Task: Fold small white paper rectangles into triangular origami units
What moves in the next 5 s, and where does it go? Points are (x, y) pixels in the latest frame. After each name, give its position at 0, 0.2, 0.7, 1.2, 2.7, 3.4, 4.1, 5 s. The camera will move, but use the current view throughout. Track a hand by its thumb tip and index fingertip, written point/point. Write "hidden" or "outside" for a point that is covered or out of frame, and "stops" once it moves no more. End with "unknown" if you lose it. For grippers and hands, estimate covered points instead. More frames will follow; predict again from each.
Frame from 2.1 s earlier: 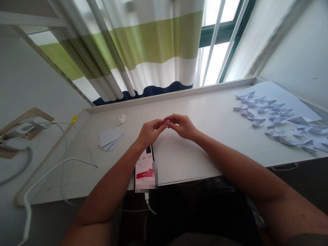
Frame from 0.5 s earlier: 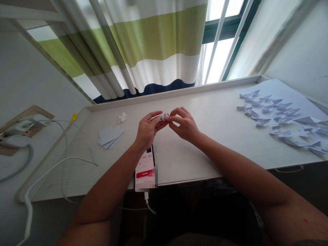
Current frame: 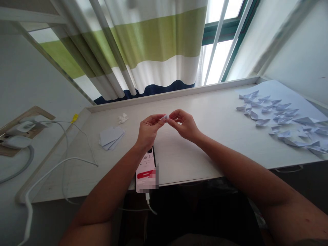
left hand: (168, 119)/(164, 116) (168, 120)/(163, 115) (172, 125)/(168, 120) (174, 125)/(169, 125) (165, 117)/(165, 118) (163, 119)/(163, 118) (170, 124)/(167, 121) (167, 120)/(164, 119)

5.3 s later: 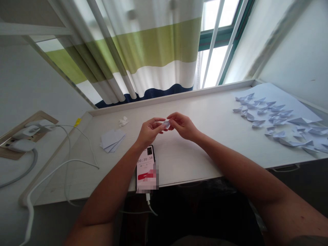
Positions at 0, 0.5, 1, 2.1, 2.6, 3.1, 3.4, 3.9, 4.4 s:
small white origami boat: (167, 124) (167, 124) (169, 125) (166, 129) (164, 122) (164, 123) (182, 124) (311, 124) (281, 136)
left hand: (168, 126)/(166, 121) (164, 124)/(165, 122) (170, 133)/(169, 128) (168, 131)/(168, 131) (166, 125)/(165, 124) (166, 126)/(166, 127) (180, 125)/(176, 128) (249, 123)/(239, 121) (250, 130)/(248, 130)
right hand: (168, 121)/(167, 121) (168, 120)/(168, 121) (168, 120)/(168, 121) (163, 127)/(165, 127) (165, 126)/(164, 125) (164, 125)/(161, 121) (176, 121)/(175, 122) (272, 120)/(262, 122) (268, 140)/(261, 140)

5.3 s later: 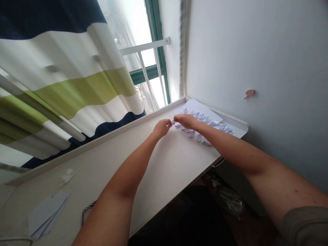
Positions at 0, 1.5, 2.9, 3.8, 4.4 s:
white paper rectangle: (46, 213) (44, 226) (121, 152) (113, 170) (98, 194)
white paper rectangle: hidden (63, 215) (129, 146) (117, 147) (117, 147)
left hand: (170, 125)/(172, 126) (27, 232)/(36, 222) (114, 151)/(118, 151) (108, 175)/(109, 163) (83, 207)/(95, 193)
right hand: (179, 122)/(175, 123) (37, 221)/(42, 221) (121, 145)/(127, 146) (117, 172)/(118, 174) (111, 202)/(106, 198)

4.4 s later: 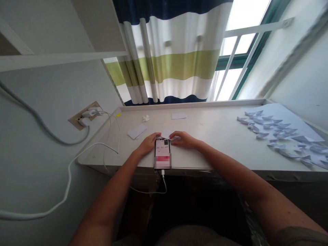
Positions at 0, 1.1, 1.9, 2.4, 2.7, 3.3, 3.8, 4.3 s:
white paper rectangle: (165, 135) (170, 130) (191, 117) (189, 122) (191, 125) (190, 125) stops
left hand: (157, 137)/(162, 134) (163, 132)/(168, 129) (188, 117)/(186, 119) (187, 119)/(184, 120) (186, 120)/(187, 121) (189, 123)/(188, 123) (189, 124)/(187, 126) (188, 124)/(186, 125)
right hand: (172, 144)/(169, 140) (176, 132)/(175, 134) (191, 117)/(190, 119) (198, 111)/(189, 118) (191, 123)/(189, 123) (190, 120)/(189, 123) (193, 116)/(191, 120) (192, 117)/(191, 124)

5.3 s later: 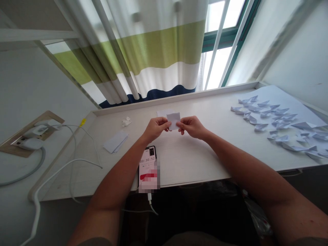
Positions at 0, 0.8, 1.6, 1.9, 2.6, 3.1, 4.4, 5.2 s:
white paper rectangle: (174, 121) (175, 127) (176, 126) (174, 126) (174, 128) (175, 129) (171, 127) (171, 127)
right hand: (176, 123)/(179, 130) (178, 119)/(178, 127) (179, 121)/(176, 122) (177, 124)/(174, 122) (175, 125)/(175, 127) (174, 125)/(175, 129) (176, 126)/(172, 123) (174, 126)/(172, 125)

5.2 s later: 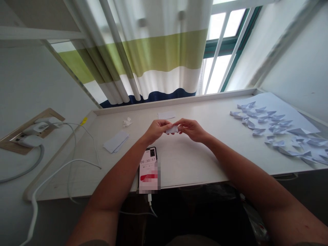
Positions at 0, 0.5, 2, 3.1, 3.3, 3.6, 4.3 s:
white paper rectangle: (172, 129) (175, 131) (176, 126) (177, 126) (174, 125) (176, 122) (176, 124)
left hand: (176, 125)/(175, 128) (178, 126)/(178, 130) (177, 125)/(176, 126) (178, 125)/(177, 125) (176, 125)/(174, 123) (176, 125)/(173, 120) (180, 129)/(179, 121)

